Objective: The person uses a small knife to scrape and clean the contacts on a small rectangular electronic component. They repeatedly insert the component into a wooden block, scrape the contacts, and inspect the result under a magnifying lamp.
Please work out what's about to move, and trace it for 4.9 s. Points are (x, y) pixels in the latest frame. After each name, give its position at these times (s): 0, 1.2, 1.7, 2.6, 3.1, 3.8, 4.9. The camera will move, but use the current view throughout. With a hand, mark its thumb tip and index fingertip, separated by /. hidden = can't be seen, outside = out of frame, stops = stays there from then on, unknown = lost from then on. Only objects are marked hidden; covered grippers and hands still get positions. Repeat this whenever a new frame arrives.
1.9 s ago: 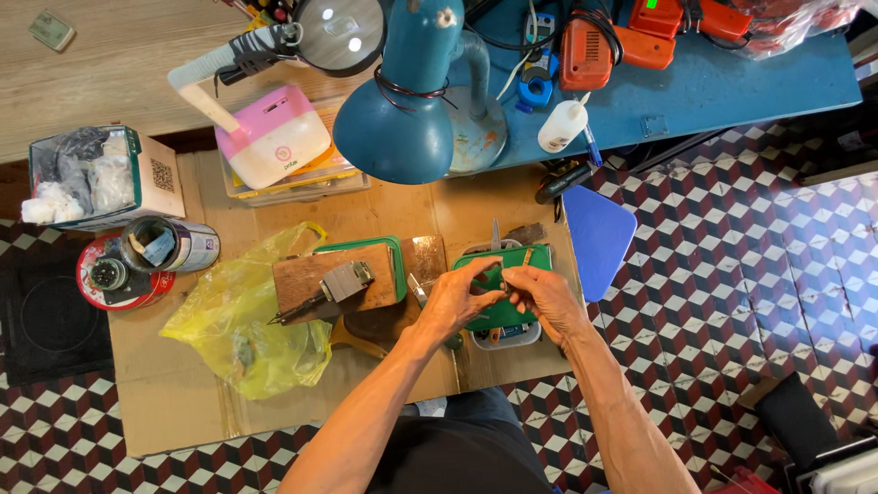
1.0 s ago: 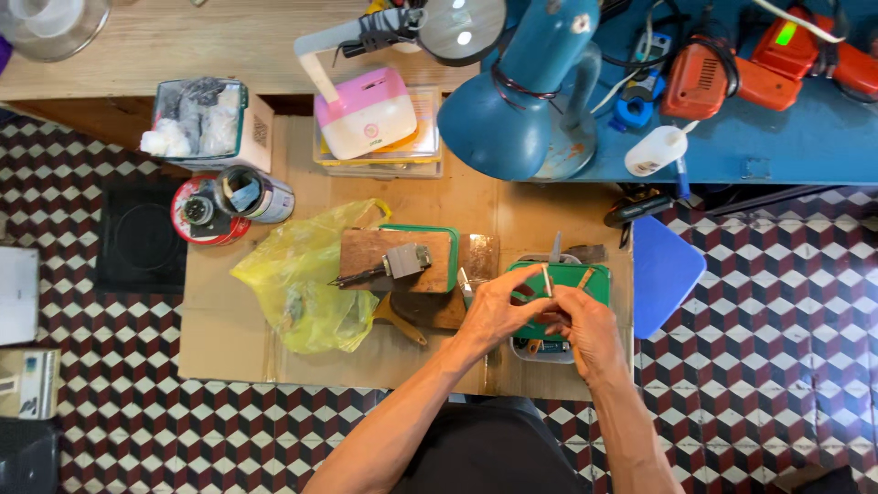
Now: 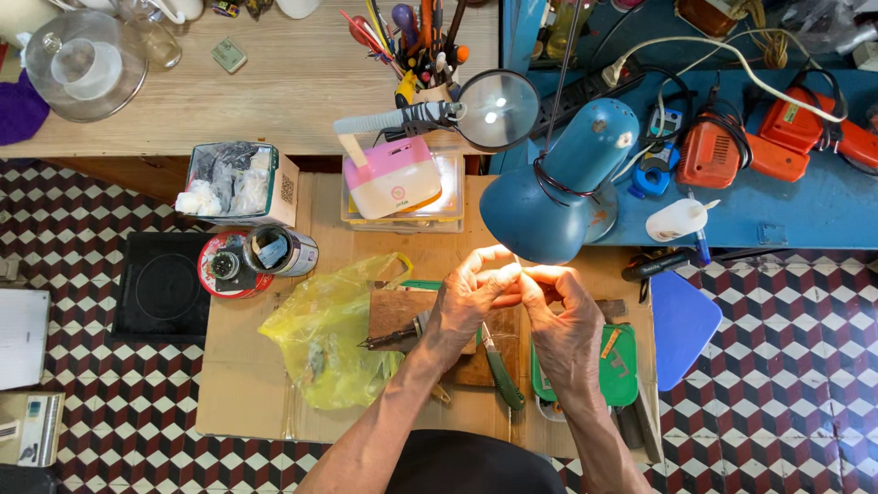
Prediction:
small laminated transformer with black lead: (424, 324) (424, 324) (424, 324) (442, 314) (435, 310) (438, 316) (441, 318)
thin E-shaped metal lamination: (521, 272) (516, 266) (506, 265) (532, 345) (525, 358) (495, 329) (458, 314)
left hand: (509, 272)/(511, 255) (512, 285)/(515, 257) (504, 284)/(504, 259) (445, 332)/(440, 296) (439, 321)/(439, 303) (447, 331)/(432, 300) (450, 333)/(439, 297)
right hand: (525, 281)/(525, 273) (533, 272)/(528, 268) (513, 273)/(513, 257) (534, 352)/(528, 339) (534, 361)/(533, 343) (499, 339)/(501, 324) (461, 310)/(470, 307)

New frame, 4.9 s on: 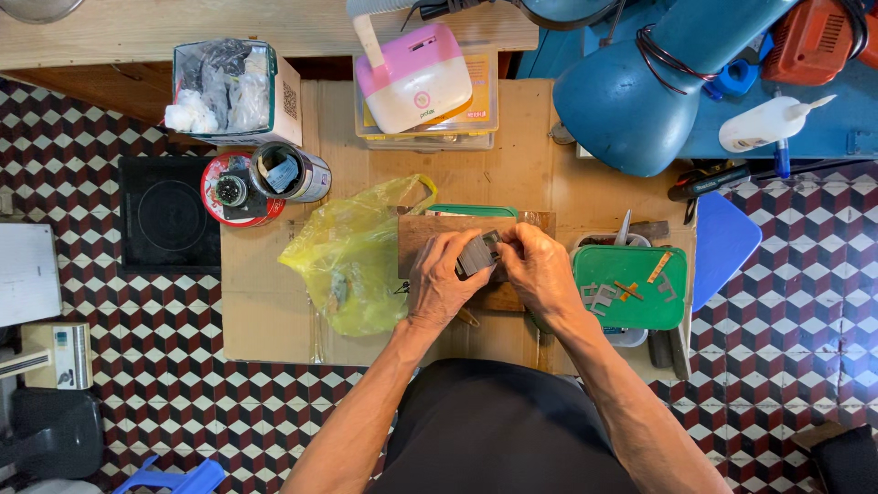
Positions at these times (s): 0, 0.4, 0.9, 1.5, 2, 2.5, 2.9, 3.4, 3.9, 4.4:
left hand: (487, 270)/(475, 231) (486, 272)/(475, 232) (491, 270)/(477, 233) (483, 268)/(471, 231) (489, 272)/(472, 232) (484, 256)/(476, 235) (483, 251)/(475, 235) (480, 252)/(473, 234) (489, 277)/(469, 233) (485, 276)/(472, 234)

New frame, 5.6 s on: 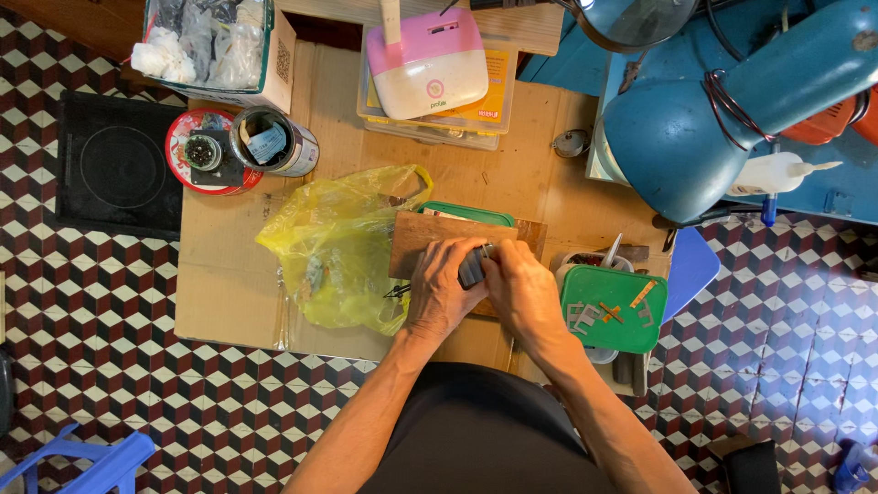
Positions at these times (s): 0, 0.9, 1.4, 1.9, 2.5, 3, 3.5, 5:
small laminated transformer with black lead: (472, 266) (477, 267) (477, 266) (482, 257) (476, 256) (474, 246) (527, 270) (528, 256)
left hand: (488, 277)/(480, 240) (494, 281)/(480, 242) (495, 279)/(478, 241) (481, 250)/(479, 230) (480, 240)/(477, 235) (491, 262)/(483, 233) (519, 269)/(518, 246) (520, 253)/(526, 228)
right hand: (487, 262)/(499, 262) (491, 259)/(502, 275) (490, 256)/(501, 274) (508, 262)/(499, 276) (493, 258)/(483, 269) (539, 275)/(517, 277) (529, 306)/(567, 265) (545, 293)/(590, 246)

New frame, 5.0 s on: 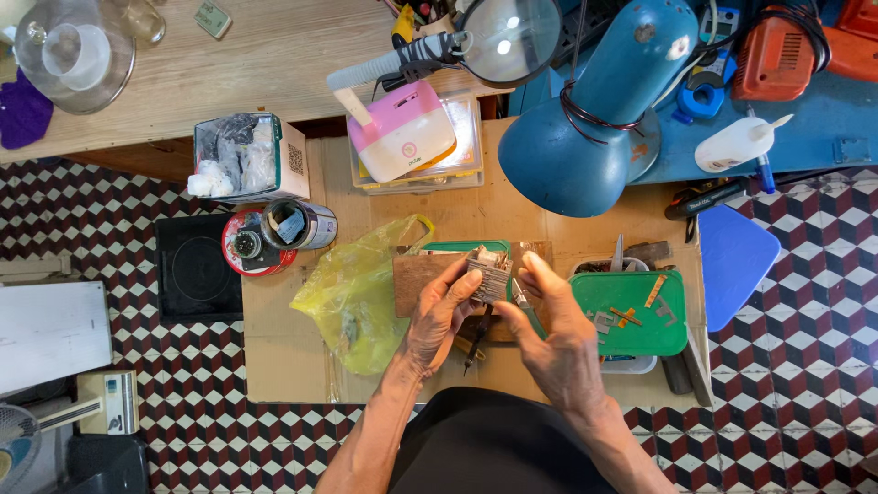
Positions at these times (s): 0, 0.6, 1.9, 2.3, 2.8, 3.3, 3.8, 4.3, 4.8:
small laminated transformer with black lead: (488, 276) (498, 272) (474, 282) (465, 273) (464, 282) stops
left hand: (473, 275)/(487, 251) (476, 282)/(489, 255) (456, 276)/(476, 271) (444, 266)/(455, 254) (449, 310)/(442, 266) (458, 312)/(447, 268) (453, 300)/(451, 267) stops
right hand: (505, 307)/(536, 255) (494, 305)/(507, 262) (484, 313)/(492, 266) (479, 299)/(483, 262) (483, 308)/(484, 271) (476, 313)/(482, 271) (471, 309)/(475, 268) (471, 308)/(470, 270) (474, 306)/(470, 273)

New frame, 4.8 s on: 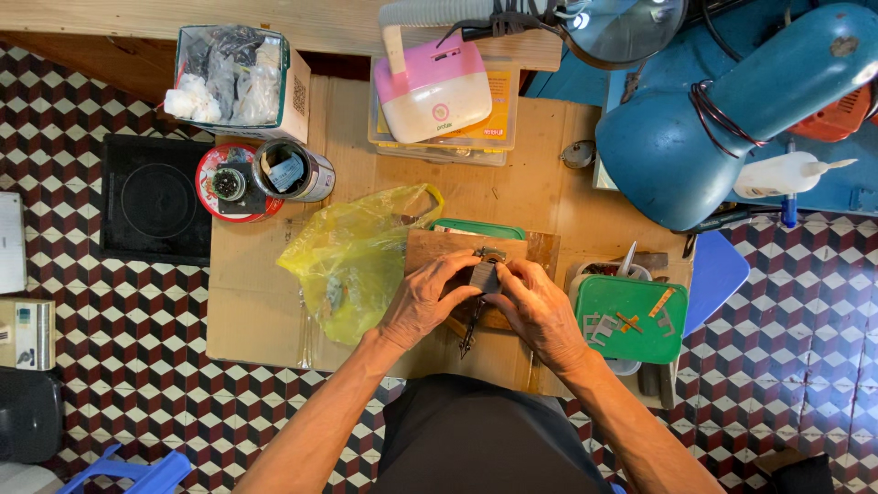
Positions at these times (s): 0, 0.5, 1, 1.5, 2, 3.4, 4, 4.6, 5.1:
small laminated transformer with black lead: (486, 273) (484, 275) (483, 278) (484, 276) (486, 266) (524, 291) (543, 284) (549, 294) (535, 301)
left hand: (476, 291)/(471, 258) (480, 288)/(467, 258) (476, 270)/(462, 254) (507, 295)/(470, 261) (488, 280)/(463, 244) (525, 309)/(514, 264) (534, 313)/(513, 259) (541, 323)/(530, 278) (533, 313)/(519, 282)
right hand: (493, 301)/(497, 267) (490, 303)/(508, 266) (485, 304)/(506, 272) (509, 308)/(523, 271) (550, 300)/(546, 280) (584, 294)/(560, 268) (558, 306)/(556, 261) (567, 311)/(560, 265) (564, 303)/(545, 275)

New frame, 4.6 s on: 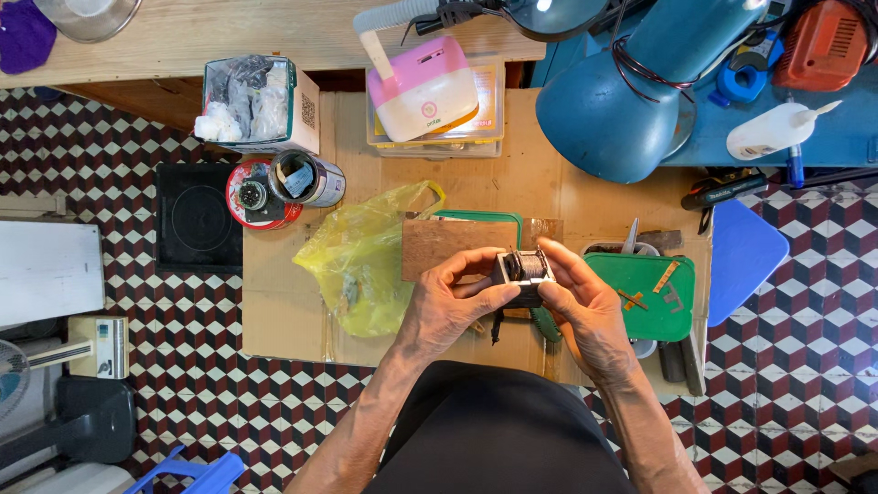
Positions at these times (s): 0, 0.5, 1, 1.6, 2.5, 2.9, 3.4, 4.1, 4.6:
small laminated transformer with black lead: (525, 269) (516, 278) (510, 277) (512, 281) (512, 266) (520, 264) (519, 268) (519, 274) (516, 281)
left hand: (509, 293)/(505, 254) (507, 286)/(500, 261) (491, 268)/(496, 262) (490, 273)/(487, 263) (500, 274)/(487, 259) (511, 273)/(497, 256) (511, 278)/(498, 257) (496, 284)/(489, 261) (489, 285)/(494, 273)
right hand: (545, 286)/(542, 243) (544, 278)/(528, 255) (535, 267)/(518, 257) (537, 268)/(516, 256) (527, 276)/(528, 249) (535, 274)/(534, 248) (533, 280)/(534, 254) (541, 276)/(535, 251) (536, 281)/(528, 254)

